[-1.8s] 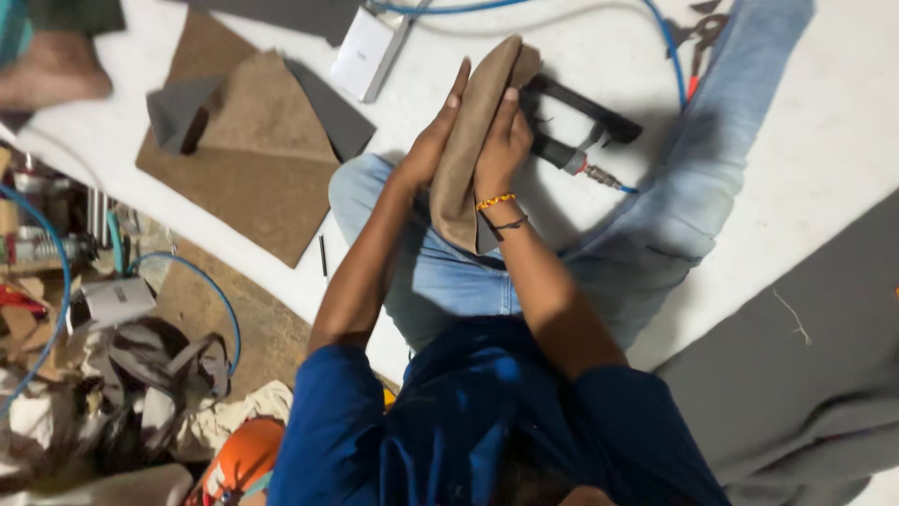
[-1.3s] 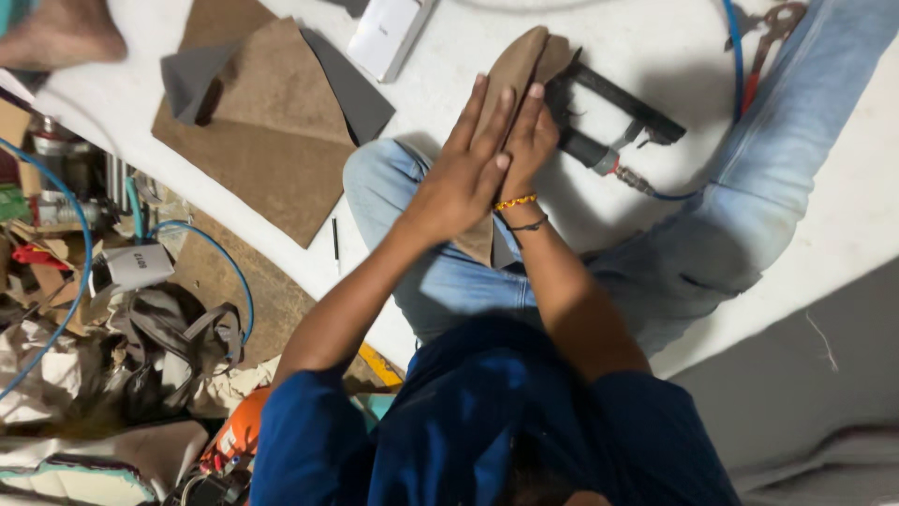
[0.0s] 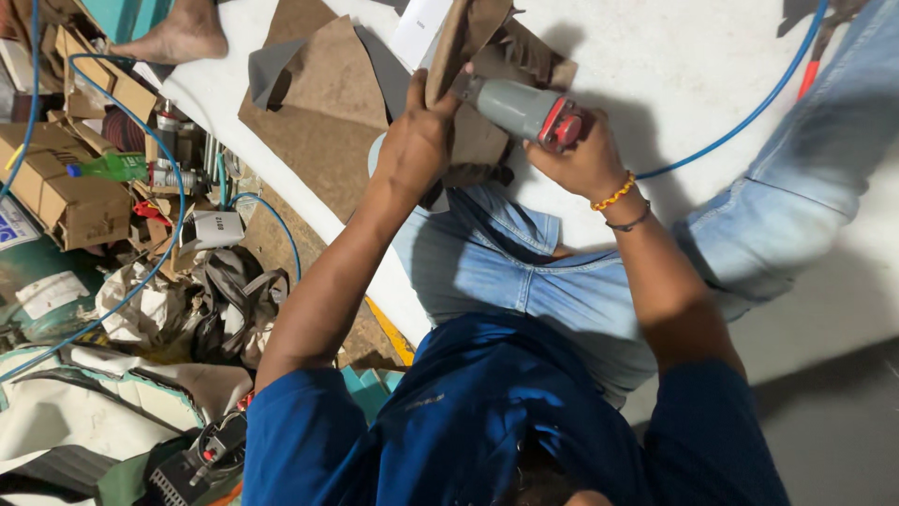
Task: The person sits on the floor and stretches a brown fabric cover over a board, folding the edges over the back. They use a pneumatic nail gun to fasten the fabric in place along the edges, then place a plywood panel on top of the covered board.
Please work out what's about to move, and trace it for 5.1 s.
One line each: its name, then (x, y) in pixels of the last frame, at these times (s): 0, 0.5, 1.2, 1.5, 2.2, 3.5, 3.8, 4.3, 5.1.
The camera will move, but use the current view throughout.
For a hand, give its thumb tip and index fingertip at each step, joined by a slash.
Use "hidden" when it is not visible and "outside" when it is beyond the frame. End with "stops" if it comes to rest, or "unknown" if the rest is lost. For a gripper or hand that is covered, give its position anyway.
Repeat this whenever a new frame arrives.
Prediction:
brown fabric-covered board: (471, 70) (467, 76) (536, 103) (547, 108) (526, 100) (506, 101) (517, 93) (508, 92) (495, 86)
pneumatic nail gun: (527, 112) (560, 69) (620, 108) stops
left hand: (443, 122)/(462, 82) (439, 120)/(466, 67) (550, 130)/(508, 36) (570, 131)/(523, 39) (583, 126)/(530, 31) (516, 177)/(494, 125) (518, 173)/(482, 115) (506, 167)/(473, 111) (493, 161)/(465, 101)
right hand: (526, 144)/(538, 119) (561, 103)/(583, 79) (543, 208)/(541, 213) (533, 251)/(554, 255) (516, 228)/(548, 201) (518, 198)/(538, 193) (537, 175)/(545, 184) (526, 164)/(538, 168) (564, 135)/(547, 163)

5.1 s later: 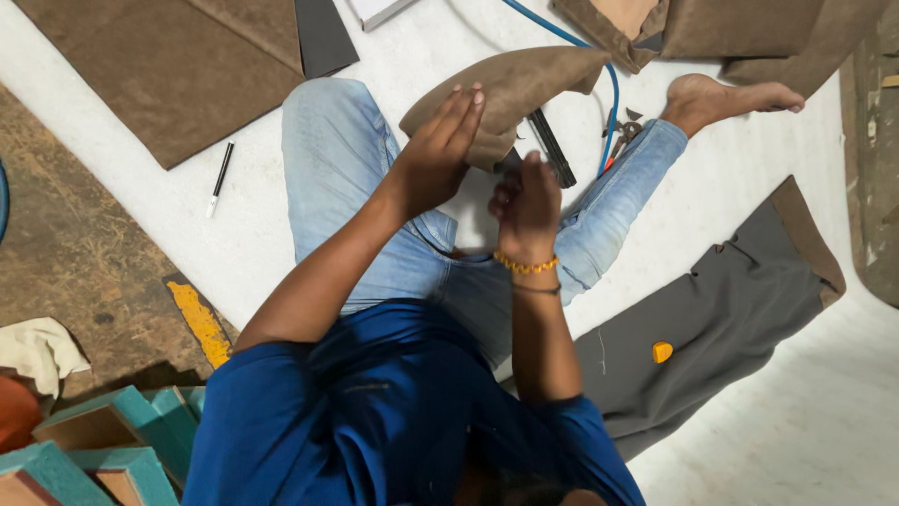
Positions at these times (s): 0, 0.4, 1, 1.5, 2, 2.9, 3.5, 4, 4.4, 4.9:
brown fabric-covered board: (503, 96) (502, 88) (504, 54) (480, 66) (471, 69) (473, 62) (478, 64) (471, 67) (485, 58) (530, 93)
pneumatic nail gun: (538, 150) (538, 150) (538, 150) (538, 150) (538, 150) (523, 131) (472, 159) (460, 163) (518, 149) (530, 156)
left hand: (460, 156)/(478, 96) (465, 152)/(477, 86) (432, 121)/(463, 54) (412, 144)/(438, 43) (428, 123)/(412, 69) (424, 97)/(406, 50) (424, 102)/(413, 52) (427, 106)/(415, 61) (439, 103)/(420, 48) (487, 160)/(486, 92)
right hand: (535, 158)/(511, 174) (482, 137)/(474, 164) (463, 131)/(459, 136) (432, 133)/(425, 120) (425, 132)/(418, 118) (513, 166)/(525, 155) (467, 187)/(475, 153) (457, 190)/(465, 158) (506, 173)/(531, 167) (500, 156)/(506, 150)

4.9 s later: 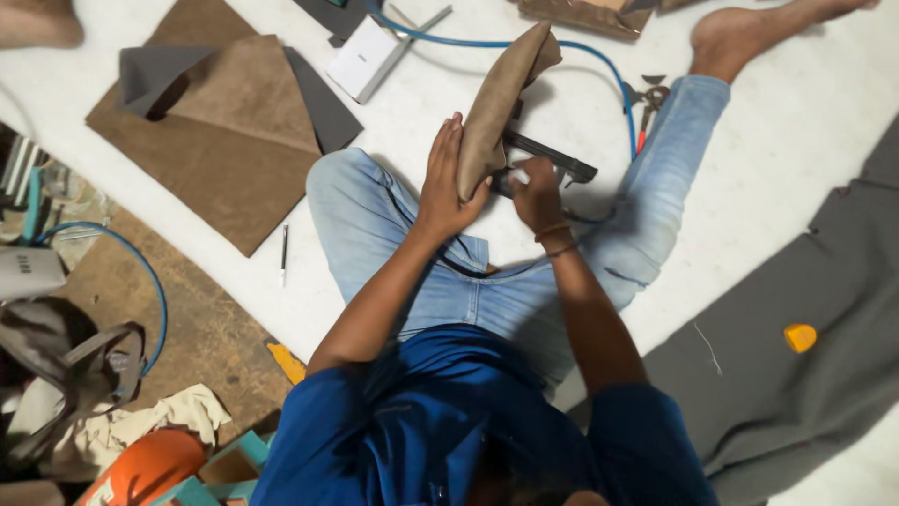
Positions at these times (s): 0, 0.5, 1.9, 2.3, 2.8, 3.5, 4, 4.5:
brown fabric-covered board: (501, 105) (503, 113) (487, 106) (463, 100) (468, 111) (460, 102) (468, 102) (457, 113)
pneumatic nail gun: (537, 162) (544, 170) (544, 170) (544, 170) (537, 171) (523, 141) (531, 140) (540, 137)
left hand: (485, 179)/(456, 121) (487, 205)/(462, 133) (474, 167)/(484, 118) (438, 163)/(463, 100) (418, 156)/(459, 111) (415, 152)/(428, 143) (425, 148)/(442, 129) (411, 138)/(449, 90)
right hand: (508, 170)/(515, 162) (519, 137)/(494, 130) (483, 153)/(465, 151) (454, 133)/(440, 141) (502, 188)/(504, 176) (494, 183)/(503, 170) (507, 179)/(512, 166) (521, 172)/(530, 164)

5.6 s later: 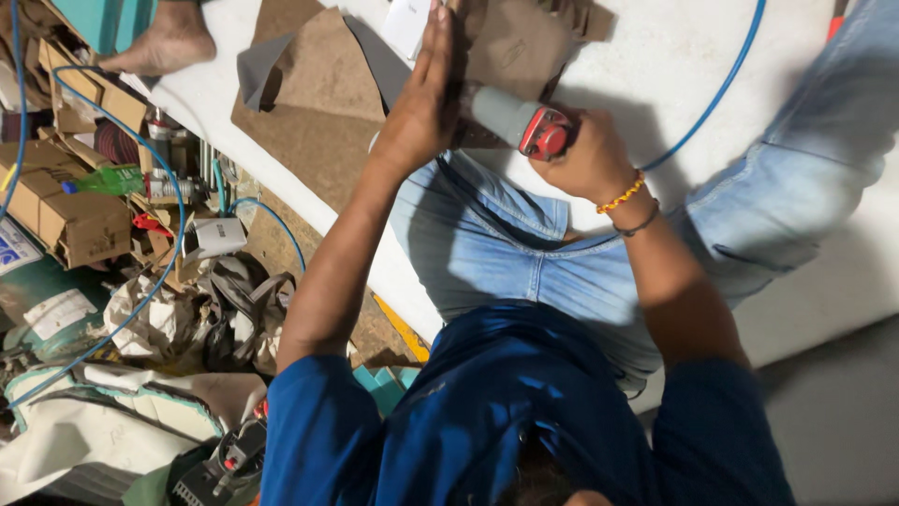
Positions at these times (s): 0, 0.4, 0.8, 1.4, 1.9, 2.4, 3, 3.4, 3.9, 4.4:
brown fabric-covered board: (506, 49) (504, 59) (514, 46) (513, 60) (511, 70) (518, 80) (522, 52) (526, 47) (514, 48) (520, 35)
pneumatic nail gun: (517, 121) (635, 78) (631, 95) (631, 95) (631, 95) (631, 95) (638, 82) (615, 87) (522, 148) (521, 138)
left hand: (456, 106)/(441, 11) (470, 105)/(431, 38) (473, 91)/(446, 37) (482, 95)/(453, 38) (454, 94)/(454, 59) (492, 134)/(463, 89) (477, 105)/(449, 62) (477, 99)/(445, 57) (467, 124)/(446, 62) (476, 112)/(442, 63)
right hand: (527, 144)/(543, 119) (614, 110)/(612, 91) (464, 133)/(467, 119) (474, 150)/(478, 129) (474, 142)/(490, 157) (500, 155)/(502, 159) (594, 123)/(622, 95) (600, 131)/(619, 108) (532, 181)/(535, 150) (532, 172)/(531, 141)

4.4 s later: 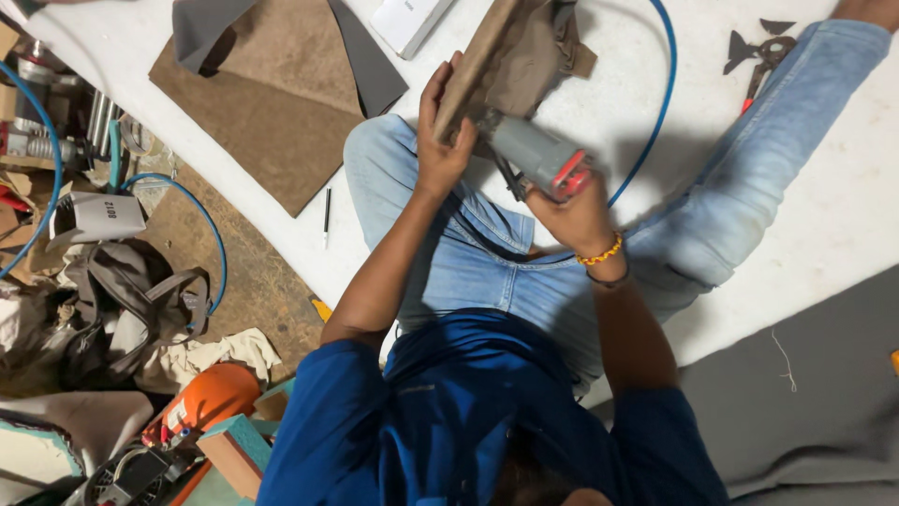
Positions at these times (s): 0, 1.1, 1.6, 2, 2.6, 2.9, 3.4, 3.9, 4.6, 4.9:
brown fabric-covered board: (508, 59) (546, 110) (553, 152) (545, 131) (546, 148) (558, 150) outside outside stops
pneumatic nail gun: (531, 155) (616, 132) stops
left hand: (467, 122)/(443, 67) (515, 194)/(504, 126) (525, 259)/(554, 198) (554, 248)/(561, 187) (505, 69)/(487, 94) (498, 73)/(489, 97) (409, 105)/(403, 96) (427, 124)/(413, 113) (410, 94)/(403, 83) (362, 78)/(370, 59)
right hand: (525, 188)/(527, 159) (472, 226)/(471, 190) (676, 143)/(662, 146) (622, 137)/(629, 130) (610, 136)/(619, 140) (614, 141)/(635, 149) outside (762, 97)/(852, 83) (732, 107)/(869, 74) (667, 118)/(697, 106)

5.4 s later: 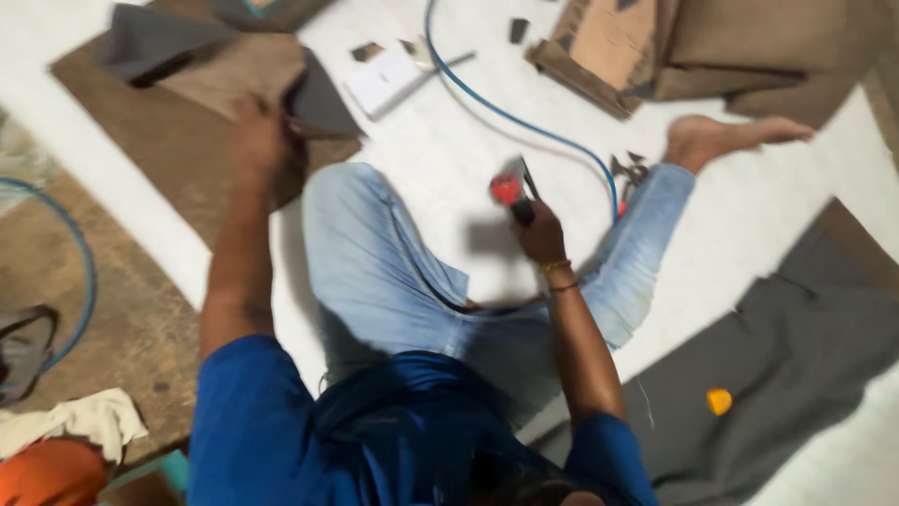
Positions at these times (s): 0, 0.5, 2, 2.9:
pneumatic nail gun: (514, 194) (812, 209) (680, 315) (680, 315)
brown fabric piece with gray backing: (239, 77) (345, 33) (536, 190) (490, 151)
left hand: (295, 119)/(280, 108) (344, 46)/(333, 40) (460, 148)/(476, 138) (436, 189)/(423, 148)
right hand: (509, 217)/(521, 203) (811, 283)/(842, 244) (609, 200)/(615, 196) (508, 223)/(527, 210)

